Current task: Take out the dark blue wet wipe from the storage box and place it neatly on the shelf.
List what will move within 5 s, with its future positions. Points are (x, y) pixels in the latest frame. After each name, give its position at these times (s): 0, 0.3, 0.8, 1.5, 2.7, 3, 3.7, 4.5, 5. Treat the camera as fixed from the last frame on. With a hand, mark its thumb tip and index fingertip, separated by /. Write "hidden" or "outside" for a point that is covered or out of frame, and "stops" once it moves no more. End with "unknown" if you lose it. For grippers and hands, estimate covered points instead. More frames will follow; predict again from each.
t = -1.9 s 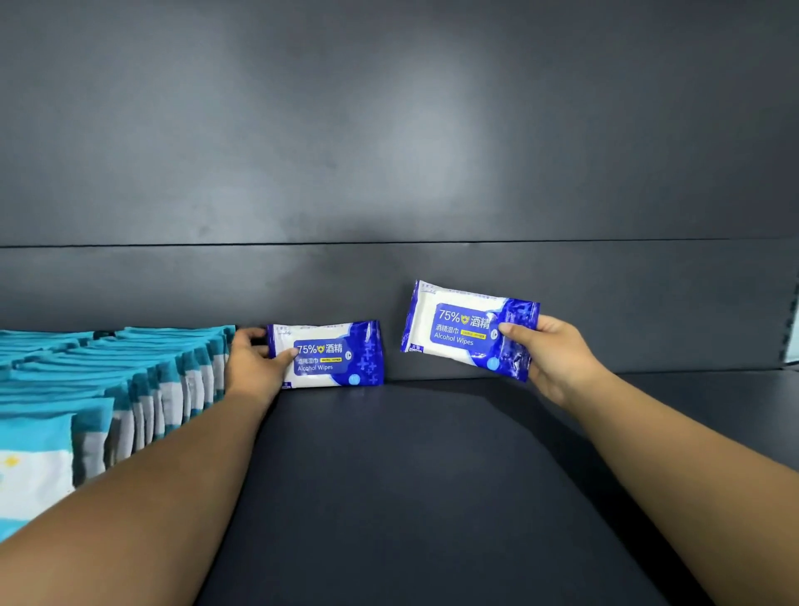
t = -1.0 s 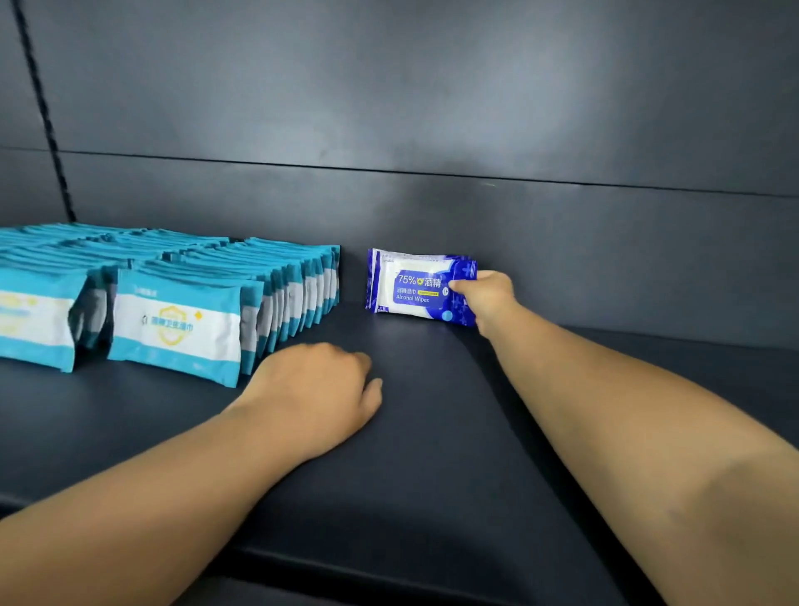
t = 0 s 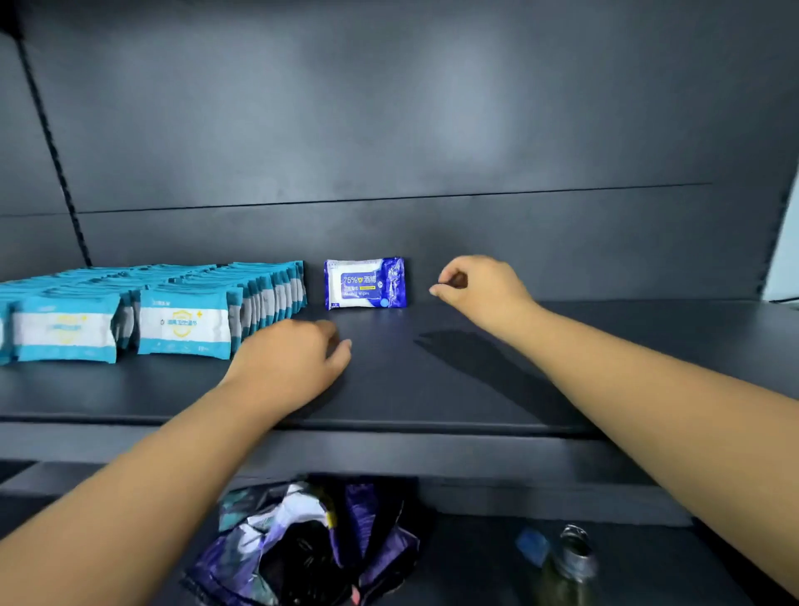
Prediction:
dark blue and white wet wipe pack: hidden hidden outside outside outside outside outside (798, 473) (418, 272)
dark blue and white wet wipe pack: hidden hidden outside outside outside outside outside (460, 490) (258, 319)
left hand: (352, 331)/(330, 335) (568, 528)/(506, 523) outside outside unknown
right hand: (431, 281)/(437, 283) (630, 466)/(619, 460) outside outside outside outside outside (777, 436)/(772, 423) (426, 275)/(436, 267)

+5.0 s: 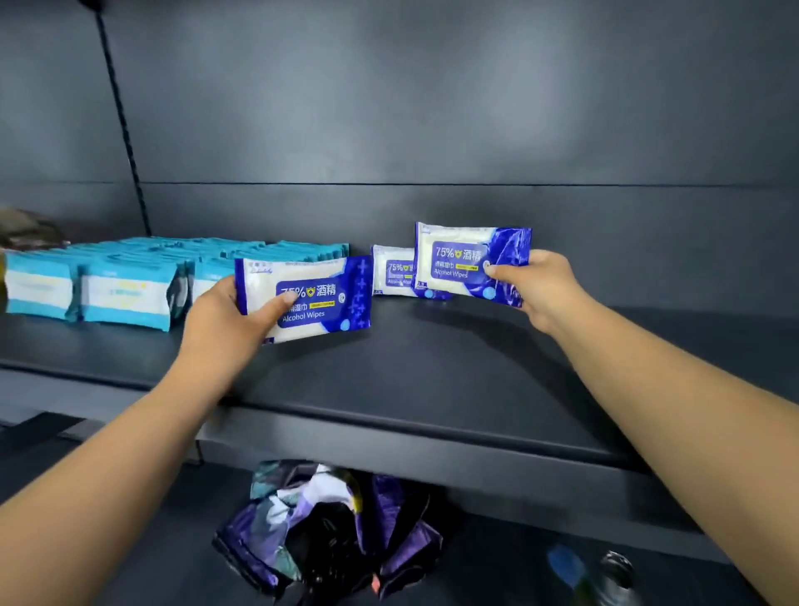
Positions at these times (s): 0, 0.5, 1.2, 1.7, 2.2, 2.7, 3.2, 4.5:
dark blue and white wet wipe pack: (472, 262) (410, 272) (409, 273) (388, 253) hidden hidden hidden hidden
dark blue and white wet wipe pack: (306, 297) (290, 309) (293, 313) (322, 303) (415, 267) (415, 275) (413, 276) (452, 316)
left hand: (292, 287)/(273, 284) (284, 294)/(252, 293) (285, 295)/(267, 294) (296, 291)/(285, 289) (337, 333)/(331, 345) (331, 330)/(325, 346) (333, 336)/(328, 351) (448, 517)/(405, 445)
right hand: (479, 267)/(490, 259) (419, 281)/(422, 274) (429, 272)/(442, 284) (350, 306)/(348, 288) (427, 268)/(432, 258) (424, 276)/(433, 266) (419, 298)/(442, 272) (527, 440)/(528, 381)

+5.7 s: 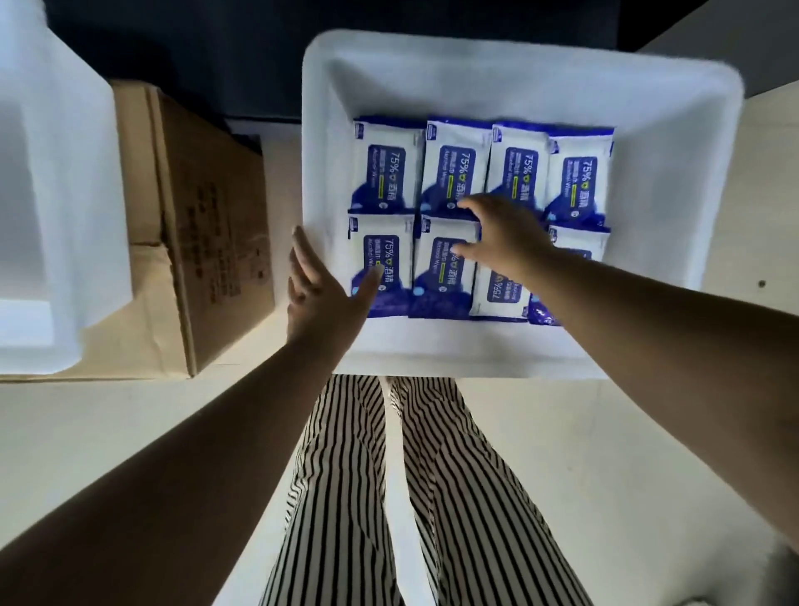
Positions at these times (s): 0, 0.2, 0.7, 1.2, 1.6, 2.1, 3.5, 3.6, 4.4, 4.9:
dark blue and white wet wipe pack: (446, 266) (442, 269) (432, 273) (479, 192) (536, 240) (537, 268) hidden hidden hidden hidden
dark blue and white wet wipe pack: (381, 262) (381, 262) (381, 262) (381, 262) (406, 265) (426, 254) hidden hidden hidden hidden
left hand: (382, 266)/(294, 220) (380, 266)/(292, 221) (414, 217)/(403, 192) (435, 203)/(442, 199) (409, 239)/(392, 189) (410, 249)/(391, 235) unknown
right hand: (452, 243)/(459, 193) (444, 246)/(448, 207) (438, 236)/(430, 224) (553, 182)/(498, 190) (549, 240)/(553, 237) (549, 265)/(547, 253) unknown

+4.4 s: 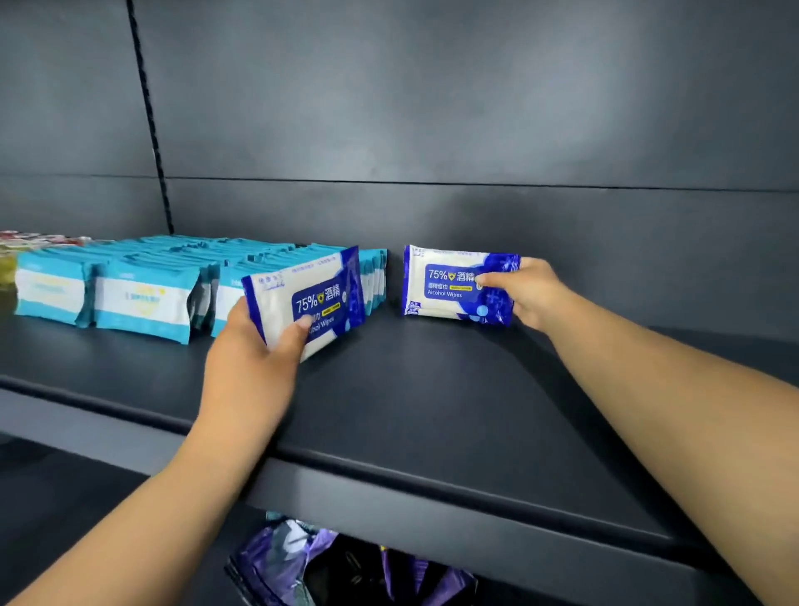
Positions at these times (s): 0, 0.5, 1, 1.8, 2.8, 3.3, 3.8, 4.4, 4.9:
dark blue and white wet wipe pack: (459, 285) (455, 292) (481, 263) hidden hidden hidden hidden hidden hidden
dark blue and white wet wipe pack: (307, 304) (302, 310) (380, 318) (451, 297) (447, 292) (438, 293) stops
left hand: (297, 309)/(279, 282) (294, 317)/(277, 294) (362, 325)/(359, 304) (379, 375)/(370, 387) (374, 374)/(364, 391) outside/(516, 582) outside outside outside
right hand: (471, 283)/(480, 271) (474, 289)/(499, 267) (405, 308)/(396, 293) (452, 308)/(459, 290) (484, 308)/(517, 288) (672, 509)/(654, 446) outside outside outside

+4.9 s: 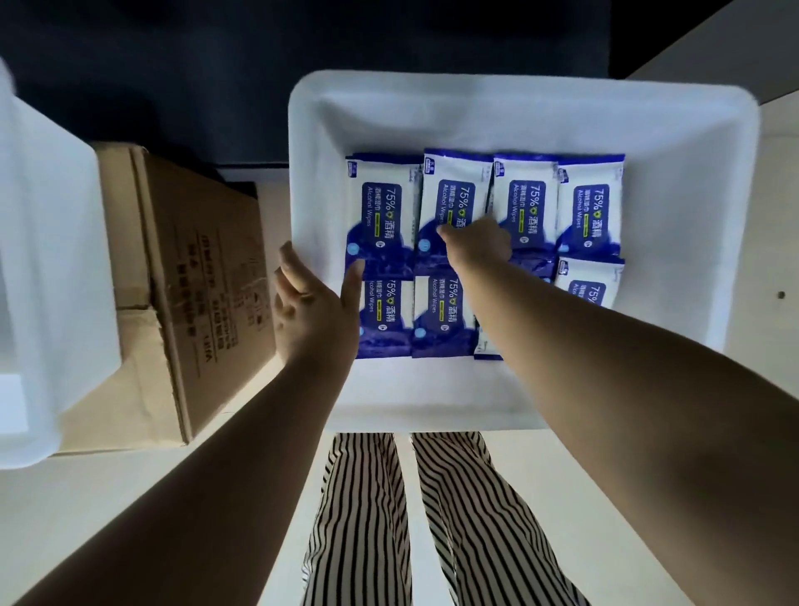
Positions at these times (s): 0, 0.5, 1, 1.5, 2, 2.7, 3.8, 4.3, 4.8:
dark blue and white wet wipe pack: (452, 206) (462, 217) (526, 259) (558, 265) (603, 240) hidden hidden hidden hidden
dark blue and white wet wipe pack: (382, 215) (382, 215) (393, 213) (431, 227) (448, 203) hidden hidden hidden hidden
left hand: (360, 262)/(280, 236) (358, 247)/(278, 216) (393, 224)/(371, 234) (420, 216)/(374, 183) (435, 199)/(424, 187) unknown
right hand: (438, 220)/(471, 224) (468, 227)/(489, 242) (527, 284)/(534, 279) (572, 281)/(578, 279) (655, 243)/(613, 233) unknown

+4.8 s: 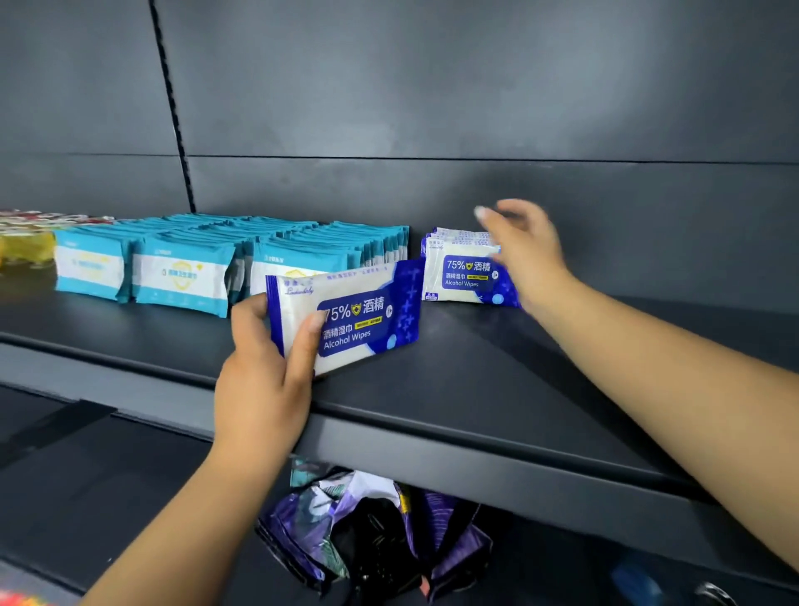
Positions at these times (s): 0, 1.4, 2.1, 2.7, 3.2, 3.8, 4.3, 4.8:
dark blue and white wet wipe pack: (348, 316) (475, 270) outside hidden hidden hidden hidden hidden
left hand: (316, 312)/(276, 290) (341, 353)/(341, 364) outside outside outside outside outside outside
right hand: (476, 209)/(491, 203) (490, 274)/(545, 248) outside outside outside outside outside outside

